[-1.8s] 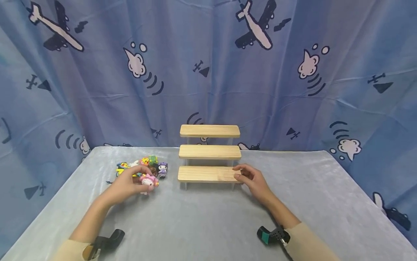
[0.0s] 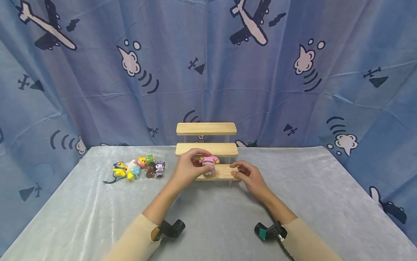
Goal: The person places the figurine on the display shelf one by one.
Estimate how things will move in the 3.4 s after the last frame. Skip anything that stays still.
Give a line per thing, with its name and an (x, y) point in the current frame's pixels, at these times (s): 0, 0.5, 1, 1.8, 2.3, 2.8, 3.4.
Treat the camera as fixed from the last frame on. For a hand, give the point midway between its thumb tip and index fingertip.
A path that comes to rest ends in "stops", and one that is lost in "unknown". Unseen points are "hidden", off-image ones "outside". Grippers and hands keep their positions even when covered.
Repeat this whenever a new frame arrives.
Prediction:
pink and white bunny figurine: (210, 164) (218, 162) (221, 163) stops
left hand: (222, 161) (230, 160) (233, 162) (234, 164) (235, 164) (234, 164) (219, 152)

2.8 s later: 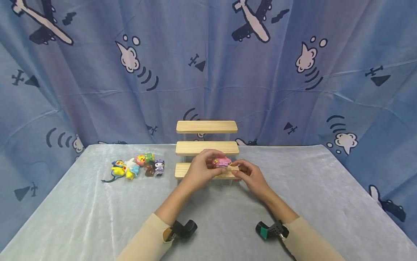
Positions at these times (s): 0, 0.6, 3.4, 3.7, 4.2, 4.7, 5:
purple and black Kuromi figurine: (160, 167) (160, 167) (160, 165) (161, 165) (163, 163) stops
left hand: (236, 162) (220, 151) (175, 163) (176, 163) (178, 159) (179, 155) (179, 159)

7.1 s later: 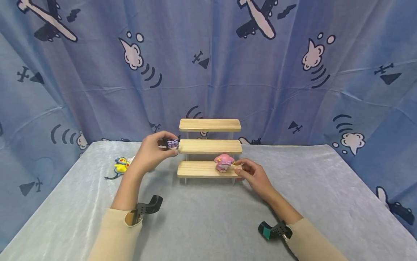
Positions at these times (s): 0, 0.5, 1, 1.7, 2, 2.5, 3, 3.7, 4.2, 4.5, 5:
purple and black Kuromi figurine: (173, 145) (182, 147) (190, 151) (198, 156) (201, 158) (203, 159) stops
left hand: (188, 146) (197, 149) (204, 152) (213, 158) (215, 160) stops

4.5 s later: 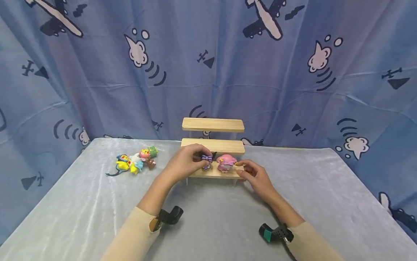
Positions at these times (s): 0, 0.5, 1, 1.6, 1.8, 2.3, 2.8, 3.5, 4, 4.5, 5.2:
yellow figurine with pink hood and green base: (148, 153) (148, 153) (148, 153) (148, 153) (148, 153) (148, 153) (148, 153) (149, 152) (150, 153) (151, 153) (156, 149)
left hand: (221, 160) (220, 160) (211, 151) (190, 141) (183, 138) (173, 140) (164, 143) (162, 149) unknown

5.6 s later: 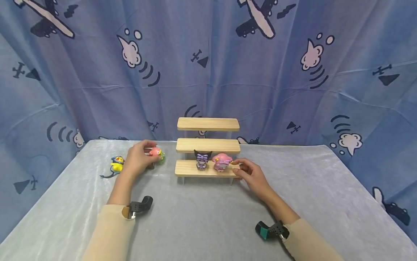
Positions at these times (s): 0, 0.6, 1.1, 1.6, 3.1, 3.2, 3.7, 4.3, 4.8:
yellow figurine with pink hood and green base: (157, 154) (160, 153) (161, 152) (161, 149) (180, 132) (182, 132) (198, 132) (212, 133) (222, 136)
left hand: (169, 151) (174, 150) (175, 152) (176, 149) (193, 132) (195, 132) (212, 133) (226, 134) (235, 137)

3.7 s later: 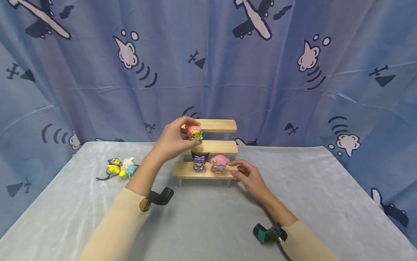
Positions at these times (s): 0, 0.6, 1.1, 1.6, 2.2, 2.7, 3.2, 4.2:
yellow figurine with pink hood and green base: (195, 133) (209, 134) (219, 137) stops
left hand: (209, 134) (223, 135) (233, 138) (235, 139) (234, 139) (235, 138) (234, 136) (221, 132)

